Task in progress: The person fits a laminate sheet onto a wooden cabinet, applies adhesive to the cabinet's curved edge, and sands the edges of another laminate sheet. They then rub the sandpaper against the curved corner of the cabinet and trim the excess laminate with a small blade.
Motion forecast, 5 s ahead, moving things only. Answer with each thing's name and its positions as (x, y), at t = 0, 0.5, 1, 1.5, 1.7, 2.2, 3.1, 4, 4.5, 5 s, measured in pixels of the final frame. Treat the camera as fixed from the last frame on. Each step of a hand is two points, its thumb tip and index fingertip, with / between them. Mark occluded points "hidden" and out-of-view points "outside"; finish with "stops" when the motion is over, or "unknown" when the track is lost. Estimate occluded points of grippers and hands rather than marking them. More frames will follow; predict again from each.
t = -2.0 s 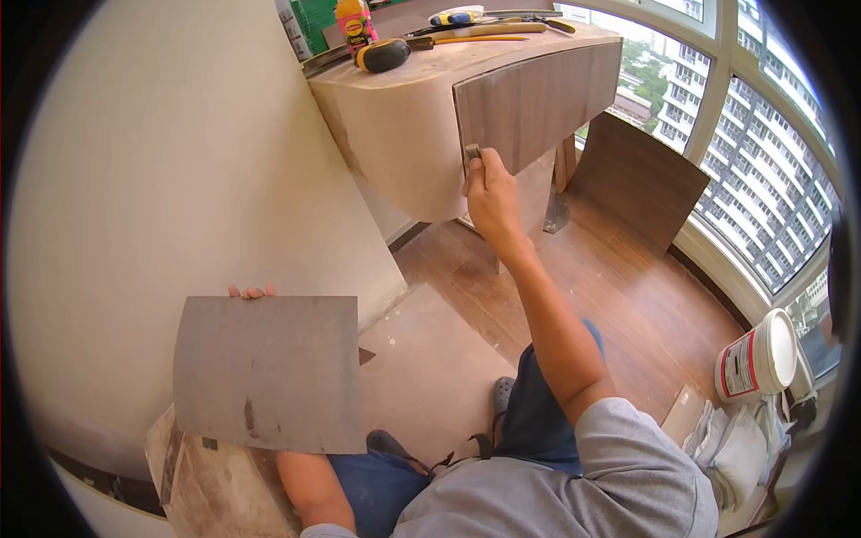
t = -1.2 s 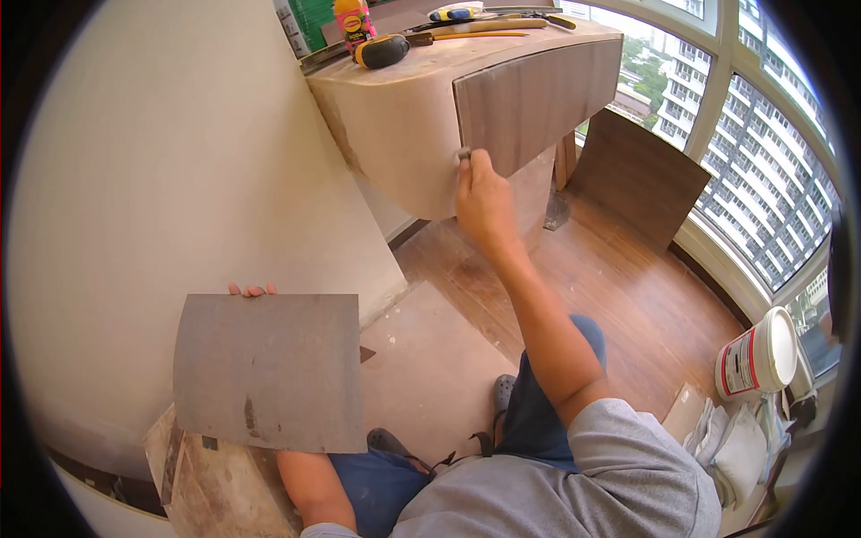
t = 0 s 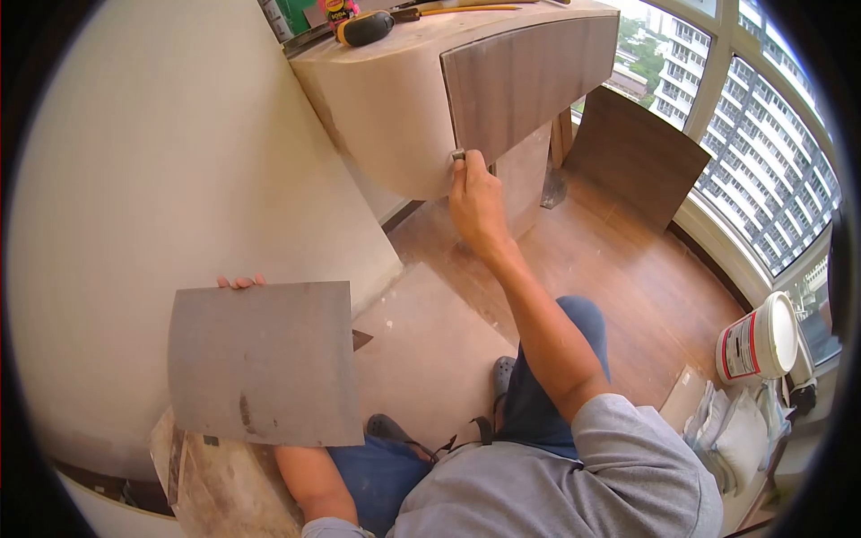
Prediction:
small dark metal blade: (459, 156) (463, 162) (467, 175) (471, 202) (463, 173) (461, 180) (448, 80) (441, 58) (443, 49) (451, 61)
right hand: (456, 158)/(463, 167) (464, 162)/(471, 171) (470, 178)/(470, 183) (467, 203)/(470, 206) (467, 173)/(471, 180) (456, 188)/(453, 191) (450, 86)/(450, 93) (440, 59)/(449, 69) (443, 46)/(450, 60) (447, 63)/(454, 75)

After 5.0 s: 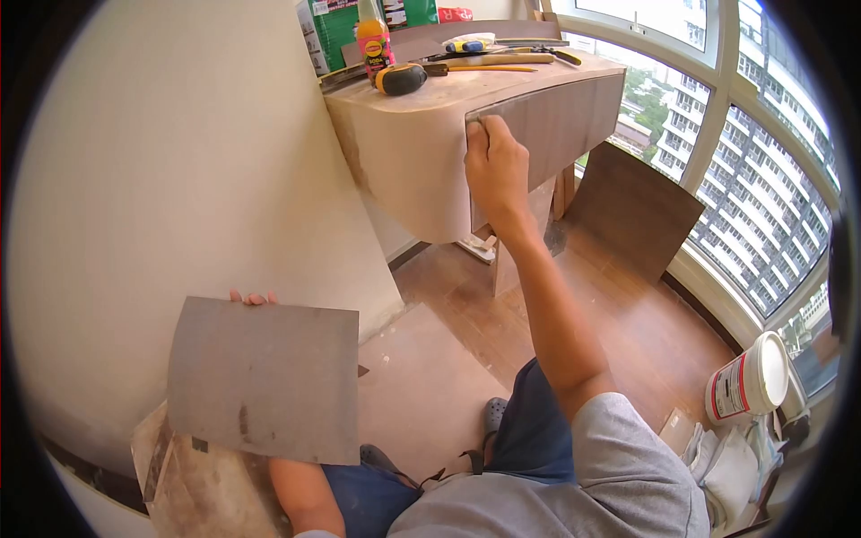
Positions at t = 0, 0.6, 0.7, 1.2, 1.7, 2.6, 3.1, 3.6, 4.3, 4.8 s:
small dark metal blade: (475, 121) (475, 142) (472, 111) (468, 125) (464, 151) (470, 180) (470, 188) (489, 133) (512, 64) (512, 64)
right hand: (471, 122)/(476, 133) (471, 150)/(471, 157) (470, 112)/(474, 119) (465, 124)/(464, 131) (457, 150)/(460, 159) (466, 180)/(470, 187) (467, 192)/(473, 201) (476, 39)/(468, 32) (460, 105)/(471, 62) (443, 242)/(454, 192)

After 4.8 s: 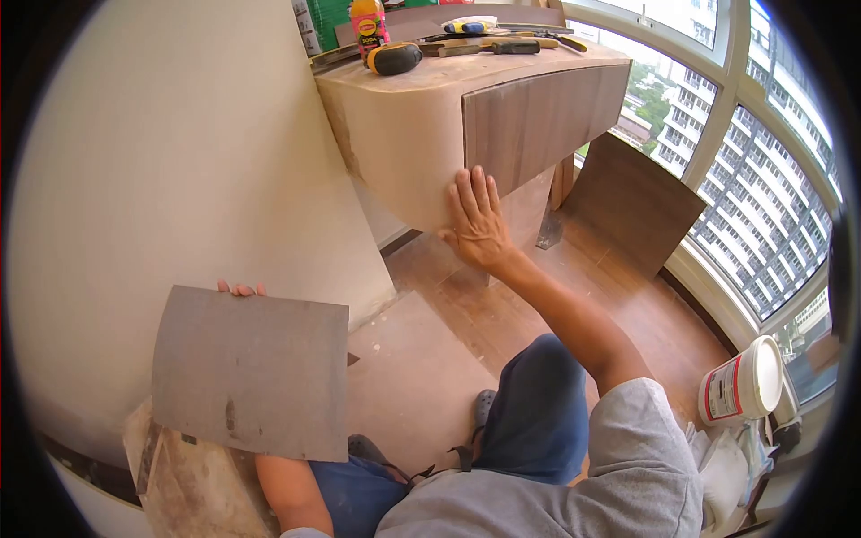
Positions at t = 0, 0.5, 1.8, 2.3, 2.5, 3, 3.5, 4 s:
large grey laminate sheet: (252, 373) (259, 366) (251, 371) (244, 375) (247, 375) (243, 375) (255, 382) (272, 364)
left hand: (214, 310)/(224, 276) (225, 306)/(239, 272) (211, 312)/(218, 280) (204, 319)/(209, 289) (211, 318)/(216, 288) (206, 310)/(207, 283) (208, 323)/(211, 289) (249, 320)/(269, 291)
right hand: (435, 231)/(448, 178) (405, 155)/(427, 89) (401, 205)/(388, 177) (348, 171)/(335, 131) (392, 223)/(373, 188) (367, 183)/(346, 143) (371, 316)/(341, 288) (374, 336)/(344, 331)

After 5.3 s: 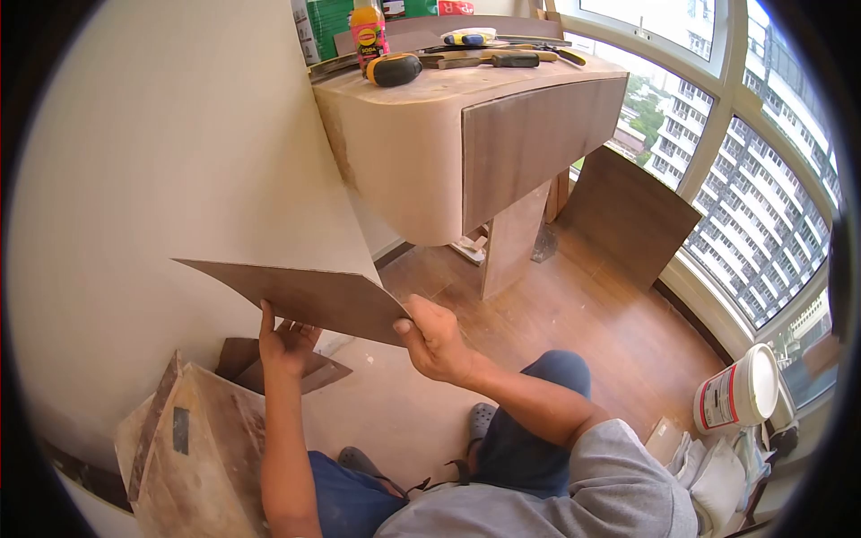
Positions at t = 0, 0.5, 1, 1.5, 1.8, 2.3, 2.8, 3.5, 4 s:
large grey laminate sheet: (307, 296) (282, 312) (276, 336) (293, 377) (284, 386) (280, 364) (265, 347) outside (215, 534)
left hand: (262, 295)/(298, 298) (261, 302)/(291, 302) (253, 307)/(277, 289) (234, 323)/(253, 293) (229, 334)/(251, 303) (233, 332)/(258, 301) (161, 378)/(181, 331) outside outside
right hand: (394, 318)/(397, 314) (383, 341)/(382, 332) (386, 355)/(371, 339) (381, 374)/(346, 370) (377, 377)/(356, 374) (384, 362)/(363, 357) (347, 347)/(321, 341) (247, 488)/(228, 493) (325, 415)/(317, 412)

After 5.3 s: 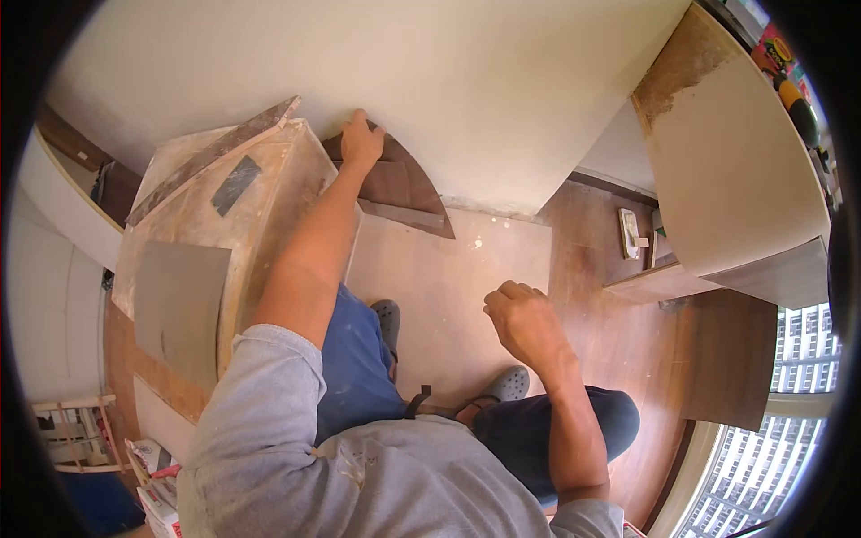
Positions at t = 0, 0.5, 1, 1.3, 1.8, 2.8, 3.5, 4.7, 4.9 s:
long dark brown laminate offcut: (401, 178) (471, 165) (504, 281) (495, 283) (522, 282) (385, 153) (362, 213) stops
small rectangular wood-grain laminate piece: hidden (387, 201) (387, 201) (387, 201) (391, 196) (367, 176) (495, 214) (510, 251) (507, 248)
left hand: (378, 124)/(362, 113) (437, 89)/(429, 88) (480, 136)/(468, 136) (468, 135)/(460, 133) (387, 184)/(381, 182) (416, 191)/(420, 189) (455, 143)/(451, 150) (490, 187)/(513, 188) (477, 177)/(507, 181)
right hand: (490, 307)/(495, 307) (526, 291)/(531, 291) (575, 264)/(599, 241) (550, 268)/(562, 257) (564, 272)/(570, 278) (430, 162)/(435, 161) (509, 238)/(517, 225) (561, 267)/(543, 264) (555, 277)/(548, 272)

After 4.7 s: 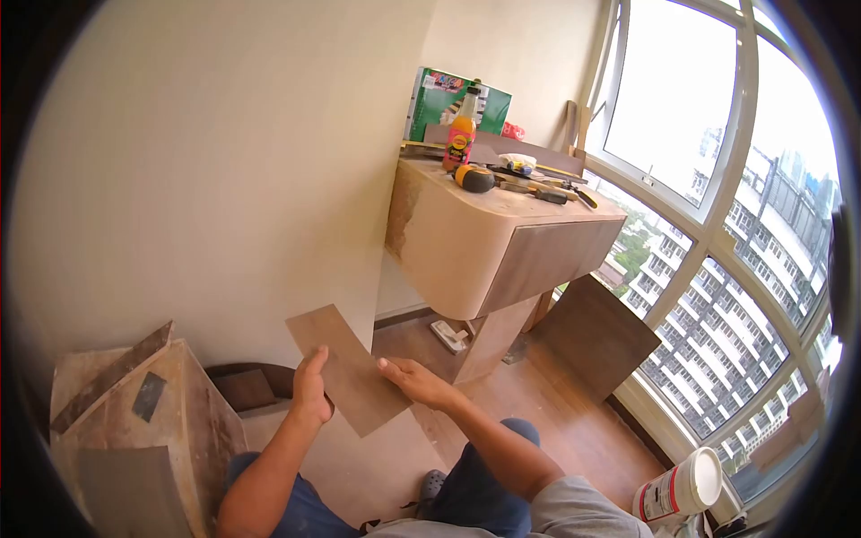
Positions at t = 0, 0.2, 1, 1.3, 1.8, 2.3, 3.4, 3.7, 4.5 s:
small rectangular wood-grain laminate piece: (347, 370) (343, 368) (330, 364) (320, 364) (344, 376) (329, 385) (138, 528) (99, 429) (125, 401)
left hand: (320, 343)/(333, 340) (311, 340)/(329, 338) (287, 337)/(309, 334) (288, 336)/(312, 334) (318, 354)/(327, 351) (297, 368)/(307, 363) unknown
right hand: (377, 362)/(372, 372) (378, 369)/(376, 373) (392, 376)/(389, 382) (421, 381)/(416, 375) (492, 366)/(485, 359) (491, 370)/(487, 366) (367, 405)/(363, 404) (386, 405)/(383, 402) (543, 152)/(540, 152)

